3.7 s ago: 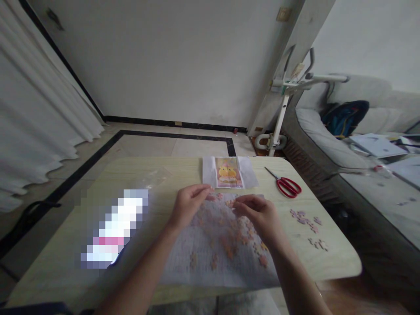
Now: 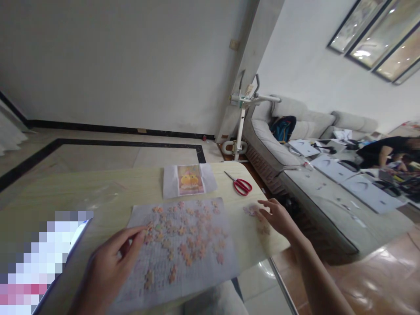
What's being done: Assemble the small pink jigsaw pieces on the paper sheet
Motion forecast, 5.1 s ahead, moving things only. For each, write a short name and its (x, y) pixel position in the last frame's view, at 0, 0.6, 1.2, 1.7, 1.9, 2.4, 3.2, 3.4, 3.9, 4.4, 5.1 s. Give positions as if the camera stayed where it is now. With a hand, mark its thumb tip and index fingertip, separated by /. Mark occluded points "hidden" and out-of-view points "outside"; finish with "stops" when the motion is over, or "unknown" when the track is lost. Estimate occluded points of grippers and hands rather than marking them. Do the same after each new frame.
small pink jigsaw piece: (147, 229) (158, 226) (159, 229) (194, 232) (188, 222) (174, 200) (181, 205) (182, 204) (181, 207) stops
small pink jigsaw piece: hidden hidden hidden hidden hidden hidden (207, 203) (188, 200) (185, 206) stops
left hand: (145, 235)/(146, 232) (157, 233)/(158, 230) (160, 235)/(160, 232) (190, 238)/(192, 233) (214, 239)/(217, 233) (174, 196)/(173, 195) (180, 201)/(182, 199) stops
right hand: (259, 209)/(256, 202) (253, 212)/(255, 214) (252, 213)/(250, 210) (238, 223)/(238, 226) (218, 236)/(213, 237) (260, 208)/(254, 205) (211, 200)/(214, 201) (190, 199)/(193, 200) (187, 201)/(192, 203) (187, 202)/(190, 204) (189, 204)/(190, 204)

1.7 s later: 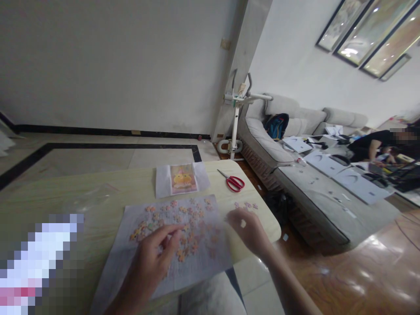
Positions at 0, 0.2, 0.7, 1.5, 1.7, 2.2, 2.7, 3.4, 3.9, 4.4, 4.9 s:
small pink jigsaw piece: (184, 227) (178, 219) (164, 198) (171, 203) stops
small pink jigsaw piece: hidden hidden hidden (197, 199) (178, 198) (176, 204) stops
left hand: (180, 234)/(182, 229) (204, 233)/(208, 228) (163, 194)/(163, 194) (170, 199)/(173, 197) (169, 199)/(173, 196) (169, 199)/(173, 198) (170, 200)/(173, 198) (169, 200)/(172, 196) (173, 204)/(174, 196) stops
right hand: (229, 217)/(228, 220) (207, 230)/(203, 231) (251, 202)/(245, 200) (200, 196)/(204, 198) (180, 196)/(183, 198) (177, 198)/(182, 201) (176, 199)/(180, 201) (179, 202)/(180, 202) stops

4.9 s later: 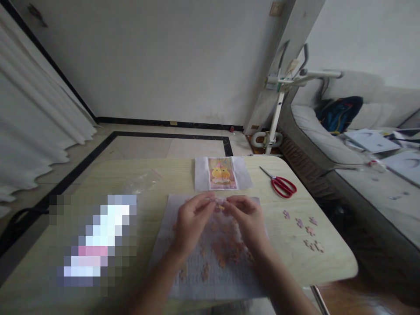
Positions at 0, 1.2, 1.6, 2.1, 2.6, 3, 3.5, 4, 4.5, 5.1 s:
small pink jigsaw piece: (217, 204) (217, 203) (217, 202) (216, 202) (217, 202) (220, 203) (218, 208) (217, 212) (218, 213) (223, 213)
small pink jigsaw piece: (222, 204) (221, 202) (220, 202) (220, 201) (220, 201) (224, 202) (220, 205) (220, 214) (221, 215) (227, 213)
small pink jigsaw piece: (299, 222) (299, 222) (299, 222) (299, 222) (299, 222) (299, 222) (299, 222) (299, 222) (303, 225) (231, 213)
left hand: (217, 202)/(215, 195) (215, 199)/(216, 201) (216, 200)/(214, 200) (215, 199)/(215, 200) (218, 201)/(219, 198) (220, 203)/(221, 200) (218, 204)/(215, 202) (226, 213)/(221, 213) (224, 209)/(221, 211) (225, 209)/(222, 207)
right hand: (224, 203)/(227, 204) (225, 205)/(223, 200) (224, 207)/(222, 201) (224, 208)/(221, 201) (225, 208)/(221, 202) (223, 209)/(220, 203) (258, 214)/(254, 205) (304, 224)/(299, 216) (302, 223)/(305, 225) (232, 212)/(234, 212)

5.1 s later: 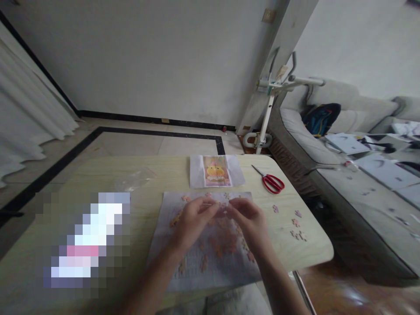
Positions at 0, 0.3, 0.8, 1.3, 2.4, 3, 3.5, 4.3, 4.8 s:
small pink jigsaw piece: (219, 208) (219, 208) (220, 207) (219, 207) (212, 210) stops
small pink jigsaw piece: (298, 214) (298, 214) (298, 214) (298, 214) (298, 214) (298, 214) (298, 214) (276, 209) (275, 208)
left hand: (221, 204)/(218, 202) (221, 204)/(218, 203) (221, 203)/(219, 204) (222, 205)/(223, 205) (215, 203)/(225, 205) (215, 205)/(227, 204) (210, 200)/(224, 203) (210, 197)/(225, 203) (209, 197)/(227, 206)
right hand: (228, 207)/(229, 207) (226, 208)/(229, 208) (227, 206)/(230, 208) (226, 208)/(226, 207) (229, 212)/(227, 208) (239, 216)/(236, 204) (306, 218)/(302, 213) (284, 214)/(280, 211) (275, 209)/(273, 208)

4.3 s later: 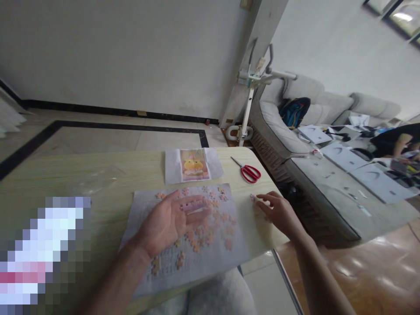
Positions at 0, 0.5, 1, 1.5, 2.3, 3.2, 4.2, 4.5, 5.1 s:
small pink jigsaw piece: (185, 207) (188, 207) (188, 208) (186, 206) (187, 207) (188, 209) (197, 212) (194, 211) (189, 209)
small pink jigsaw piece: (192, 206) (195, 205) (195, 206) (193, 205) (194, 206) (194, 207) (202, 211) (200, 209) (195, 209)
small pink jigsaw piece: (199, 204) (202, 205) (202, 205) (200, 203) (201, 206) (201, 205) (208, 210) (206, 208) (201, 208)
small pink jigsaw piece: (253, 198) (253, 197) (275, 201) (274, 202) (219, 205) hidden (274, 196) (276, 204) (274, 205)
left hand: (186, 192)/(201, 197) (185, 192)/(204, 200) (186, 192)/(202, 198) (186, 193)/(199, 197) (188, 198)/(202, 198) (192, 201)/(203, 199) (201, 211)/(209, 206) (196, 206)/(207, 203) (190, 195)/(206, 202)
right hand: (260, 202)/(257, 199) (253, 198)/(251, 197) (279, 201)/(278, 197) (274, 201)/(277, 203) (225, 207)/(223, 207) (268, 197)/(268, 194) (273, 197)/(273, 196) (276, 201)/(277, 203) (273, 210)/(274, 209)

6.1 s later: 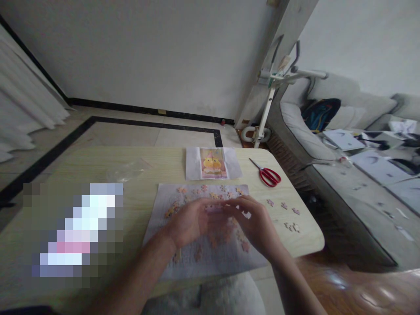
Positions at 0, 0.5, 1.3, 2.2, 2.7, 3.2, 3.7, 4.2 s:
left hand: (216, 203)/(228, 203) (215, 201)/(228, 201) (216, 203)/(229, 201) (218, 204)/(230, 200) (222, 209)/(232, 201) (219, 209)/(229, 201) (213, 197)/(229, 205) (212, 198)/(229, 205)
right hand: (229, 207)/(223, 203) (235, 204)/(234, 199) (228, 206)/(228, 209) (230, 213)/(226, 205) (229, 213)/(225, 205) (232, 211)/(230, 207) (235, 208)/(228, 206) (237, 211)/(232, 199)

